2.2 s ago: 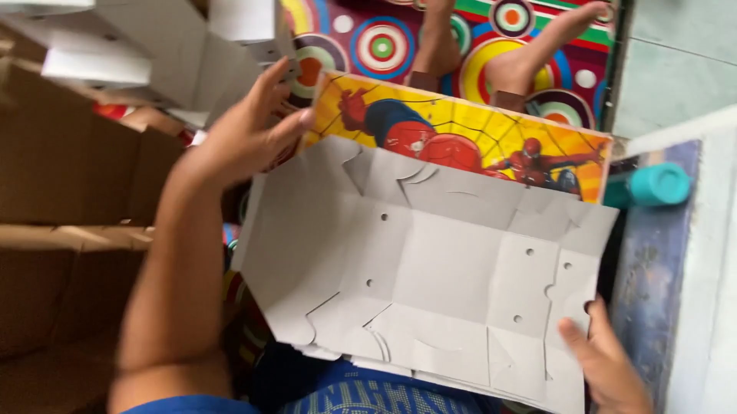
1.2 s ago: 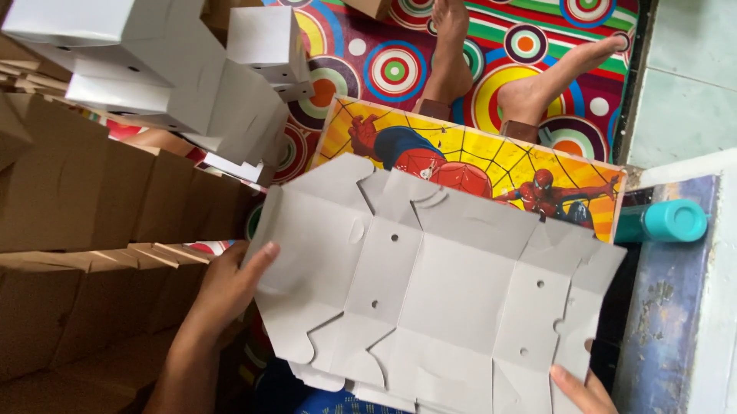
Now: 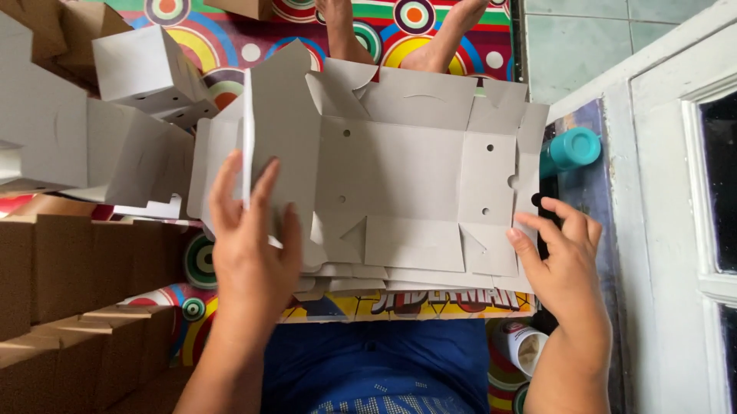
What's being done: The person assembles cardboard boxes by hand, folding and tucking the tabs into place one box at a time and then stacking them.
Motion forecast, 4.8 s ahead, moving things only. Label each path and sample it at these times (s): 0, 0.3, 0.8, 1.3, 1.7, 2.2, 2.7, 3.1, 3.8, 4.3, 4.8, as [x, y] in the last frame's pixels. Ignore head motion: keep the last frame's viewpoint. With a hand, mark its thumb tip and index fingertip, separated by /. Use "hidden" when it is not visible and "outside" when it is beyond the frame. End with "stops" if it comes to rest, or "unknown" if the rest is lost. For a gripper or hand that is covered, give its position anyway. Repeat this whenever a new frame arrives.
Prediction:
white cardboard box: [397, 178] [387, 176] [389, 169] [378, 163] [395, 175] [406, 180] [405, 187] [395, 182] [430, 179] [437, 171] [403, 186]
left hand: [280, 208]/[276, 166] [248, 220]/[214, 172] [400, 256]/[402, 219] [381, 206]/[370, 210] [387, 203]/[378, 204] [414, 219]/[395, 222] [411, 231]/[408, 236] [351, 313]/[344, 293] [430, 228]/[405, 189] [437, 246]/[407, 220] [290, 179]/[311, 194]
right hand: [515, 235]/[516, 220] [511, 259]/[492, 242] [494, 268]/[502, 228] [515, 261]/[508, 236] [511, 231]/[514, 231] [483, 226]/[486, 226] [458, 240]/[459, 243] [488, 228]/[505, 212] [473, 234]/[493, 221] [453, 238]/[467, 223] [587, 200]/[591, 150]

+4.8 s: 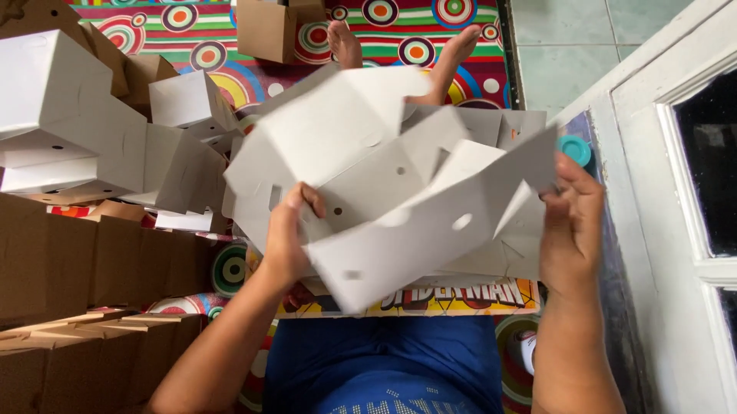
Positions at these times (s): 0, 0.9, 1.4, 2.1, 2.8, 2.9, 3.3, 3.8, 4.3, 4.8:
white cardboard box: [397, 201] [398, 225] [389, 217] [393, 211] [398, 208] [399, 209] [392, 208] [397, 204] [397, 199] [383, 175]
left hand: [301, 198]/[319, 212] [409, 346]/[393, 276] [370, 267]/[350, 279] [373, 268]/[371, 270] [369, 359]/[365, 296] [373, 316]/[356, 294] [364, 264]/[348, 260] [387, 267]/[385, 230] [315, 268]/[362, 205] [270, 213]/[361, 181]
right hand: [559, 206]/[563, 164] [458, 255]/[433, 253] [436, 260]/[431, 249] [415, 263]/[415, 261] [414, 256]/[421, 250] [410, 259]/[418, 252] [407, 263]/[415, 257] [410, 256]/[415, 257] [459, 249]/[459, 250] [521, 235]/[561, 211]

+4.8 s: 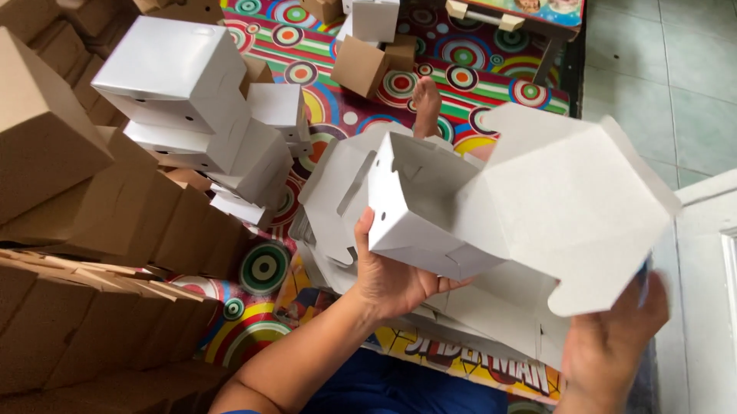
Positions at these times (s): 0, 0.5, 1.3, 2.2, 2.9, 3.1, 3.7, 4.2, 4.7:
white cardboard box: [472, 207] [475, 225] [469, 227] [467, 255] [468, 264] [469, 265] [467, 266] [454, 260] [453, 248]
left hand: [366, 211]/[445, 208] [408, 226]/[456, 228] [420, 242]/[460, 234] [455, 311]/[437, 238] [455, 324]/[454, 252] [454, 326]/[452, 253] [457, 325]/[458, 261] [439, 305]/[430, 198] [466, 302]/[423, 208]
right hand: [579, 297]/[630, 283] [539, 288]/[597, 247] [490, 275]/[532, 268] [514, 321]/[530, 256] [537, 265]/[511, 255] [542, 272]/[500, 258] [506, 288]/[519, 254] [484, 335]/[506, 238] [474, 293]/[510, 228]

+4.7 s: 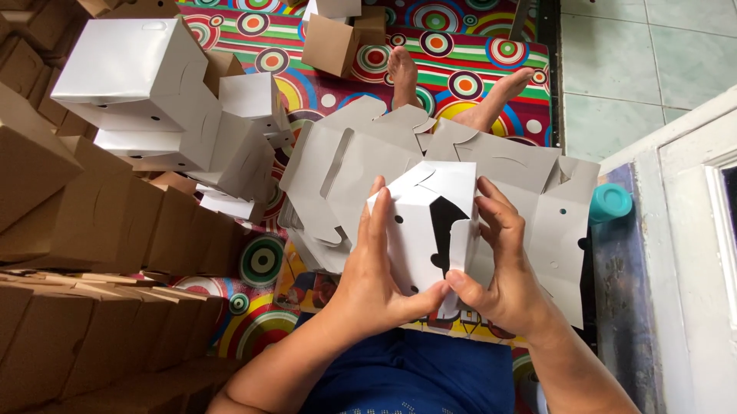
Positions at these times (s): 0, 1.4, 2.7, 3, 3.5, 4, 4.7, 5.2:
white cardboard box: [426, 230] [343, 95] [246, 72] stops
white cardboard box: [512, 190] [512, 190] [512, 190] [512, 190] [450, 196] [464, 195] [453, 194] [451, 188]
left hand: [445, 284]/[385, 193] [323, 136]/[277, 106] [276, 44]/[235, 59] [397, 206]/[410, 156] [415, 268]/[427, 237] [437, 284]/[447, 259] [463, 250]/[435, 251] [465, 250]/[451, 243]
right hand: [452, 274]/[482, 202] [467, 272]/[491, 207] [532, 294]/[540, 265] [534, 316]/[539, 287] [552, 295]/[542, 284] [585, 294]/[575, 296] [521, 258]/[522, 257] [504, 267]/[520, 244]

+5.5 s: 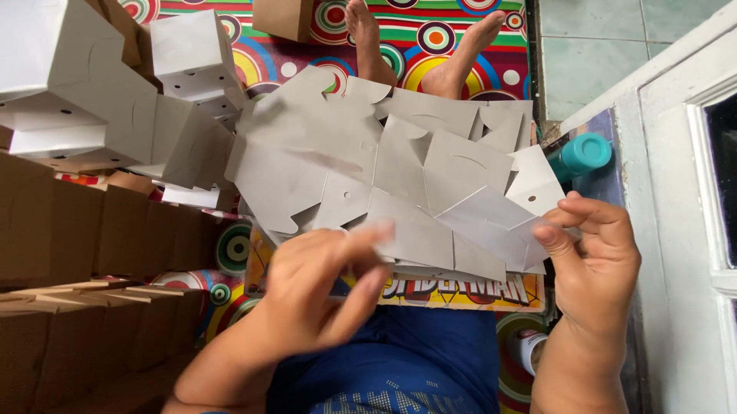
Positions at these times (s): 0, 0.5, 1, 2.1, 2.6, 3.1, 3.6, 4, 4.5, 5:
white cardboard box: [426, 178] [439, 181] [473, 180] [474, 179] [471, 174] [466, 170] [460, 184] [424, 155] [429, 168] [399, 201]
left hand: [377, 273]/[382, 231] [443, 218]/[415, 181] [460, 232]/[435, 206] [430, 233]/[425, 226] [439, 254]/[460, 227] [451, 255]/[447, 221] [377, 222]/[380, 217] [355, 153]/[381, 131] [451, 280]/[442, 219] [408, 222]/[391, 234]
right hand: [537, 226]/[567, 206] [505, 226]/[525, 208] [490, 228]/[509, 217] [473, 234]/[485, 223] [475, 242]/[489, 234] [472, 235]/[487, 238] [591, 235]/[616, 186] [455, 265]/[473, 222] [451, 273]/[458, 247] [475, 247]/[465, 227]

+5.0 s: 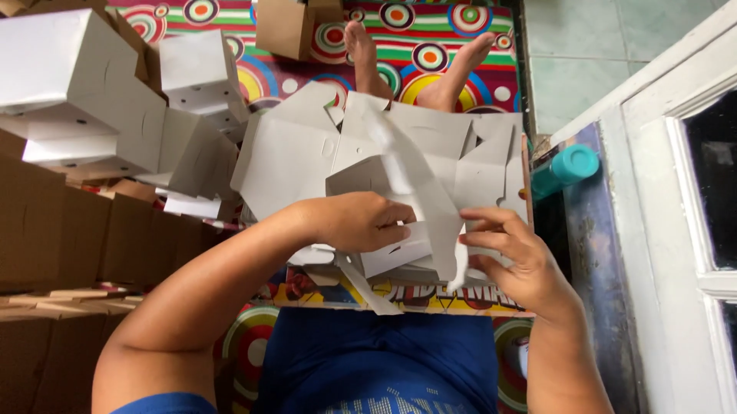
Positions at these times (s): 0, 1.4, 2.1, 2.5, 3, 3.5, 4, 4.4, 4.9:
white cardboard box: [397, 207] [415, 181] [427, 164] [431, 170] [441, 174] [438, 176] [553, 170] [525, 172] [490, 180]
left hand: [405, 229]/[389, 240] [377, 286]/[379, 258] [404, 242]/[389, 235] [404, 238]/[390, 239] [409, 243]/[410, 238] [421, 261]/[409, 238] [397, 256]/[360, 229] [403, 255]/[372, 224] [466, 250]/[447, 217]
right hand: [470, 252]/[459, 233] [444, 229]/[446, 226] [445, 224]/[451, 225] [452, 228]/[460, 228] [458, 224]/[468, 223] [476, 222]/[482, 223] [555, 217]/[553, 210] [539, 209]/[541, 198] [490, 233]/[507, 237]

